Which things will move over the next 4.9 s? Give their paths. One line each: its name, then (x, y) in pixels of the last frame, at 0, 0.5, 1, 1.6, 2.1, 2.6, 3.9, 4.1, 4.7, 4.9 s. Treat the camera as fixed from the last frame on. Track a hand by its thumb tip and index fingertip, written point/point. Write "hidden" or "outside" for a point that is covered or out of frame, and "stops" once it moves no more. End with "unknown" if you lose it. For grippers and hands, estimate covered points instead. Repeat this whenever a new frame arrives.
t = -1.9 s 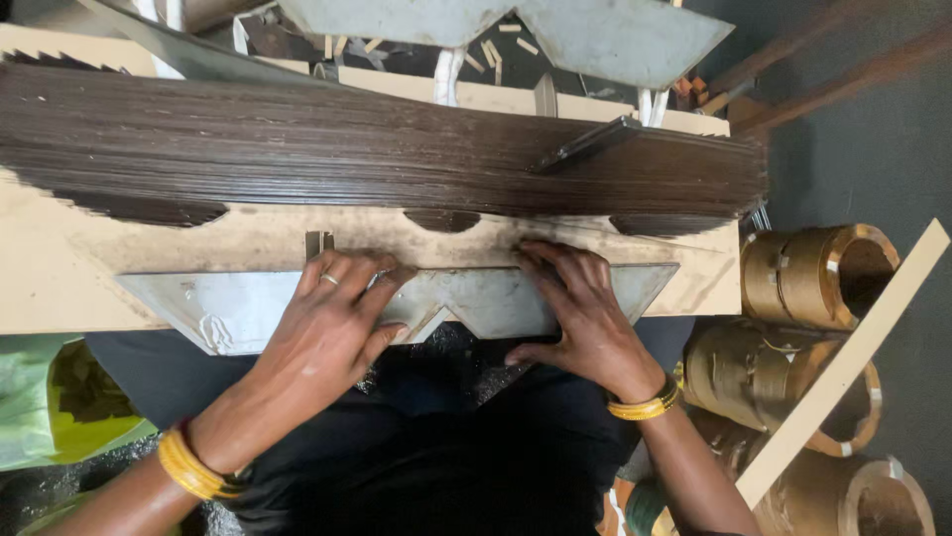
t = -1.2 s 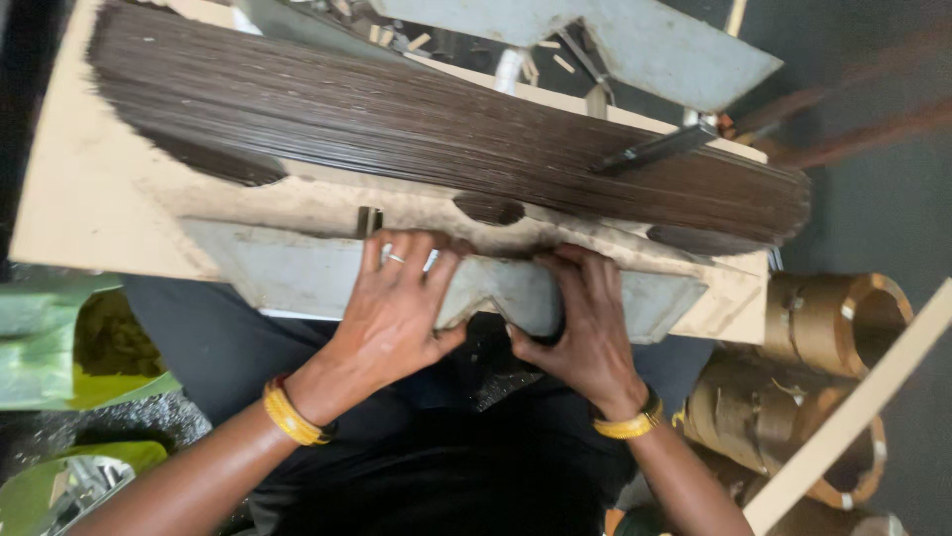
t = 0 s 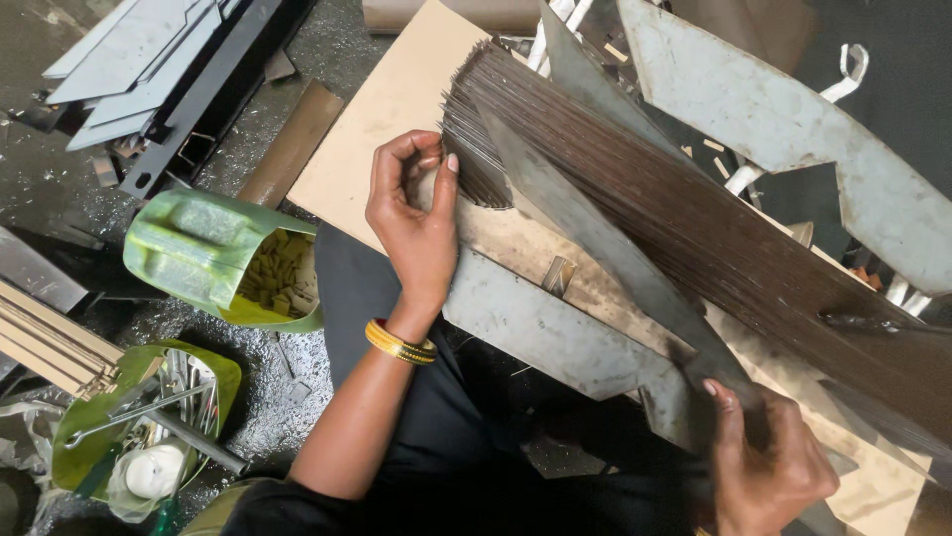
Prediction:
thin notched grey steel sheet: (662, 298) (651, 291) (630, 275) (622, 277) (645, 286) (658, 263) (728, 301) (729, 303) (722, 310) (732, 302)
left hand: (451, 157)/(433, 138) (456, 159)/(442, 142) (448, 147)/(437, 148) (440, 152)/(432, 147) (442, 149)/(434, 148) (511, 183)/(506, 157) (720, 290)/(714, 289) (719, 290)/(715, 288) (710, 298)/(717, 302) (715, 287)/(712, 288)
right hand: (729, 391)/(753, 404) (714, 371)/(744, 391) (696, 339)/(726, 349) (691, 336)/(721, 354) (694, 347)/(726, 346) (730, 339)/(773, 335) (782, 346)/(798, 351) (777, 346)/(798, 352) (795, 357)/(789, 365) (783, 343)/(819, 349)

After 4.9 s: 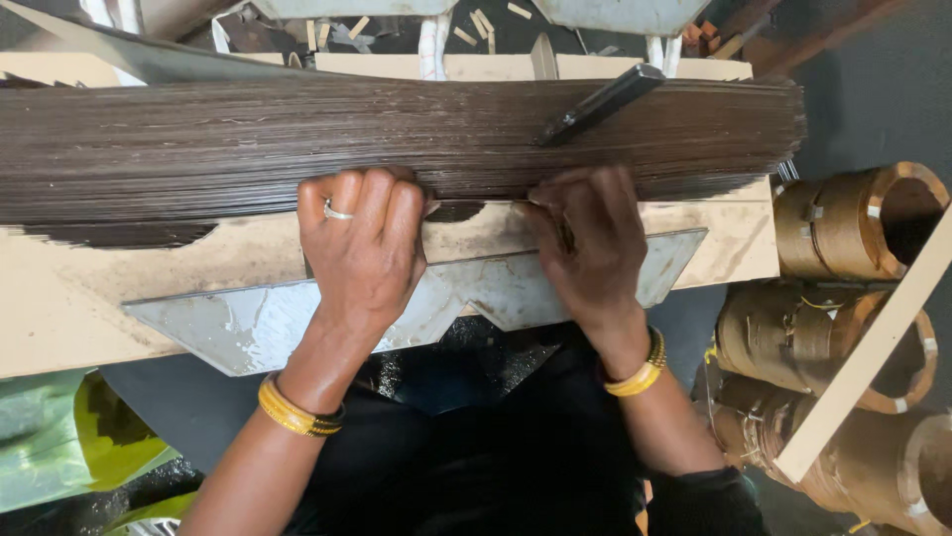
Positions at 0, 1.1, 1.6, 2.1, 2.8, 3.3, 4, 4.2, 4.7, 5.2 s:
dark metal knife: (599, 106) (566, 274) (539, 287) (517, 289) (533, 287) (799, 234) (590, 96) stops
thin notched grey steel sheet: (443, 201) (454, 197) (449, 196) (452, 198) (442, 203) (399, 222) (361, 206) (362, 212) (367, 216) (378, 206)
left hand: (424, 195)/(413, 202) (417, 183)/(409, 197) (411, 187)/(411, 193) (412, 190)/(412, 197) (420, 202)/(419, 204) (381, 234)/(390, 219) (116, 264)/(98, 288) (128, 268)/(113, 287) (138, 265)/(123, 290) (158, 258)/(148, 279)
right hand: (524, 201)/(542, 191) (581, 271)/(588, 262) (556, 308)/(555, 289) (514, 312)/(519, 314) (527, 313)/(535, 305) (827, 224)/(852, 209) (590, 227)/(598, 226) (598, 212)/(600, 221) (605, 200)/(610, 224) (615, 218)/(615, 231)

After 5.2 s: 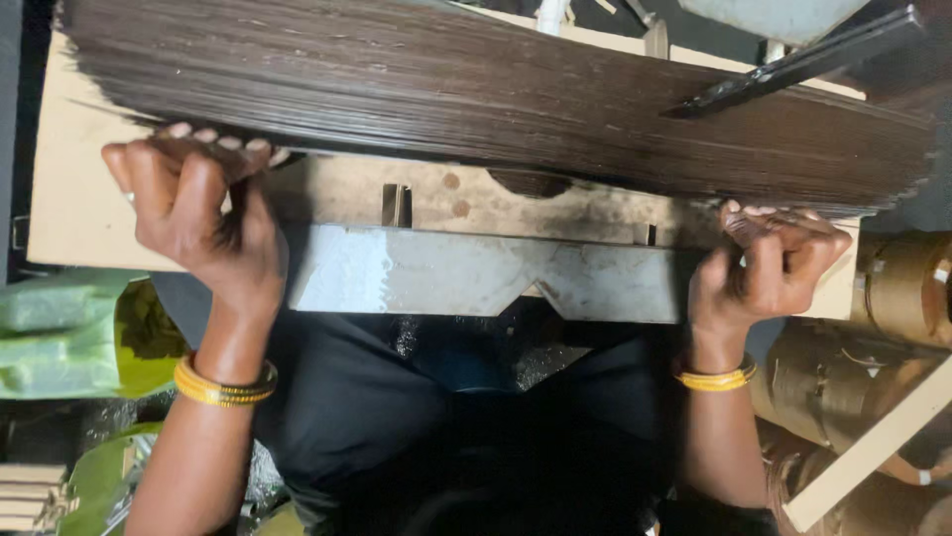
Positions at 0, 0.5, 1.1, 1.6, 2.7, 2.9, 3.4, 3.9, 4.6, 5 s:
thin notched grey steel sheet: (521, 266) (521, 266) (521, 266) (521, 266) (521, 266) (521, 266) (521, 257) (529, 270) (554, 272) (546, 220)
left hand: (262, 175)/(251, 194) (270, 183)/(265, 198) (278, 179)/(270, 195) (282, 176)/(266, 203) (481, 285)/(470, 201) (516, 332)/(516, 242) (510, 323)/(516, 239) (515, 320)/(510, 253) (520, 295)/(555, 254) (498, 257)/(530, 204)
right hand: (724, 223)/(724, 237) (720, 212)/(724, 231) (734, 206)/(738, 221) (736, 207)/(739, 211) (561, 310)/(591, 241) (555, 312)/(580, 248) (553, 307)/(584, 257) (574, 324)/(609, 258) (916, 269)/(919, 260) (950, 227)/outside

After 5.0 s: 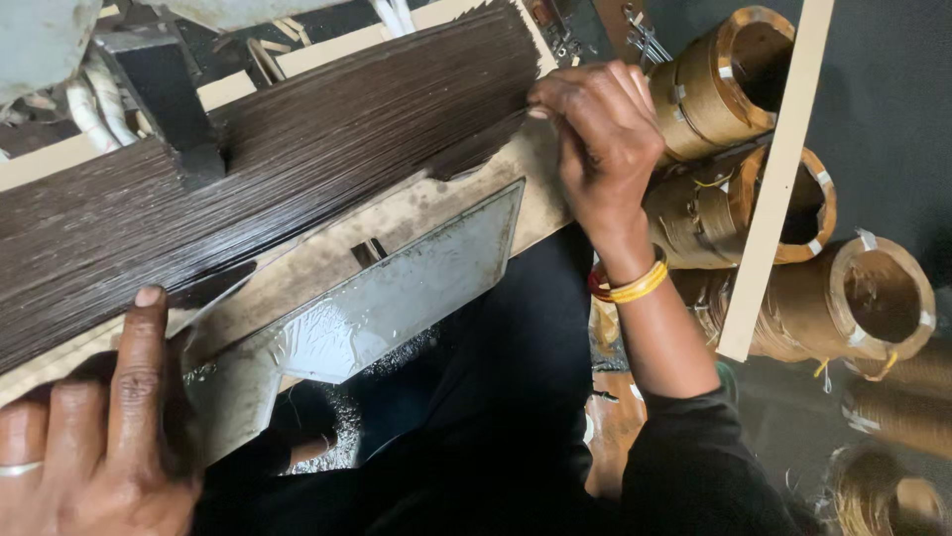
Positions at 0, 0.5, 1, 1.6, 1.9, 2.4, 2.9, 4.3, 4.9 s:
thin notched grey steel sheet: (201, 313) (224, 356) (238, 388) (260, 343) (267, 353) (259, 347) (248, 342) (267, 336) (208, 287)
left hand: (164, 384)/(142, 323) (163, 440)/(123, 391) (120, 451)/(112, 428) (126, 450)/(118, 423) (145, 443)/(135, 416) (181, 456)/(158, 414) (166, 461)/(132, 426) (178, 457)/(154, 407) (168, 342)/(165, 272)
right hand: (543, 99)/(545, 95) (452, 208)/(494, 141) (427, 227)/(437, 183) (436, 226)/(443, 181) (410, 221)/(437, 166) (391, 224)/(419, 182) (422, 208)/(434, 164) (429, 195)/(455, 168) (530, 98)/(521, 89)

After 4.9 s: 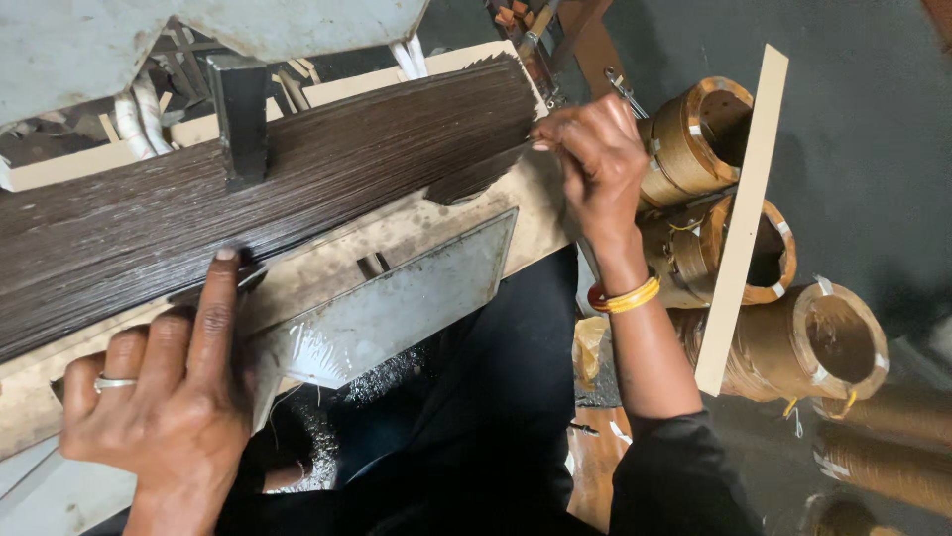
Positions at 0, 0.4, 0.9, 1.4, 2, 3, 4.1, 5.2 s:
dark metal knife: (241, 122) (241, 122) (241, 122) (241, 122) (241, 122) (277, 109) (302, 249) (500, 258)
thin notched grey steel sheet: (250, 280) (263, 270) (280, 268) (226, 275) (229, 284) (178, 304) (173, 282) (173, 283)
left hand: (203, 331)/(214, 263) (216, 325)/(234, 256) (218, 315)/(246, 244) (176, 288)/(192, 250) (167, 304)/(150, 295) (149, 293)/(137, 280) (147, 284)/(130, 272) (174, 311)/(147, 289)
right hand: (546, 137)/(539, 129) (568, 140)/(560, 131) (568, 130)/(564, 126) (559, 149)/(538, 124) (565, 156)/(565, 164) (266, 137)/(250, 103) (278, 265)/(263, 261) (423, 234)/(428, 214)

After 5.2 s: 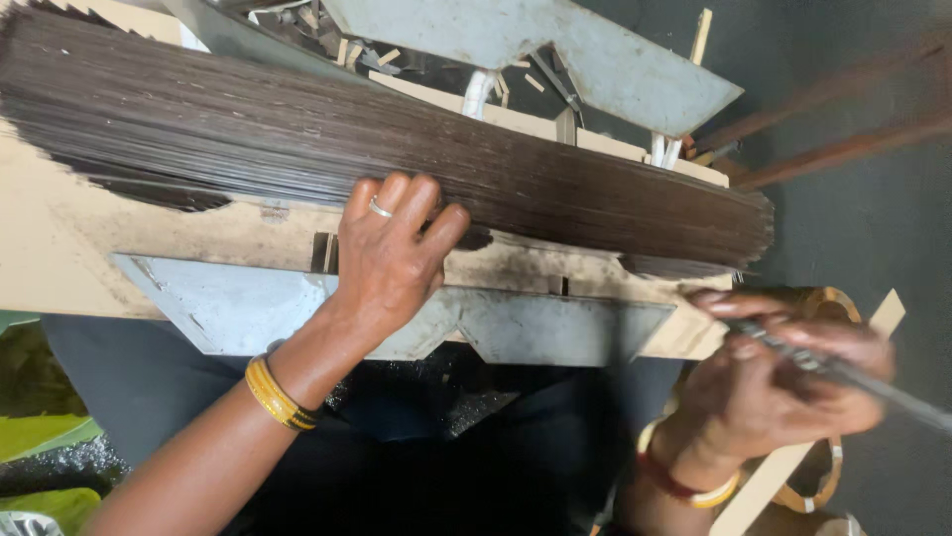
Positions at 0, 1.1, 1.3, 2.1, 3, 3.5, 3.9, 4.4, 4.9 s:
dark metal knife: (818, 365) (641, 192) stops
thin notched grey steel sheet: (442, 316) (442, 316) (442, 316) (442, 316) (442, 316) (442, 316) (468, 322) (451, 334) (417, 258)
left hand: (440, 249)/(450, 227) (231, 222)/(219, 233) (220, 229)/(210, 244) (229, 233)/(224, 229) (288, 281)/(283, 221) (441, 363)/(433, 284) (454, 369)/(448, 287) (400, 361)/(423, 342) (89, 177)/(42, 196)
right hand: (744, 313)/(775, 306) (679, 266)/(677, 272) (672, 274)/(668, 277) (650, 266)/(652, 268) (641, 320)/(650, 286) (484, 360)/(506, 292) (500, 361)/(517, 295) (512, 359)/(540, 355) (535, 311)/(548, 313)

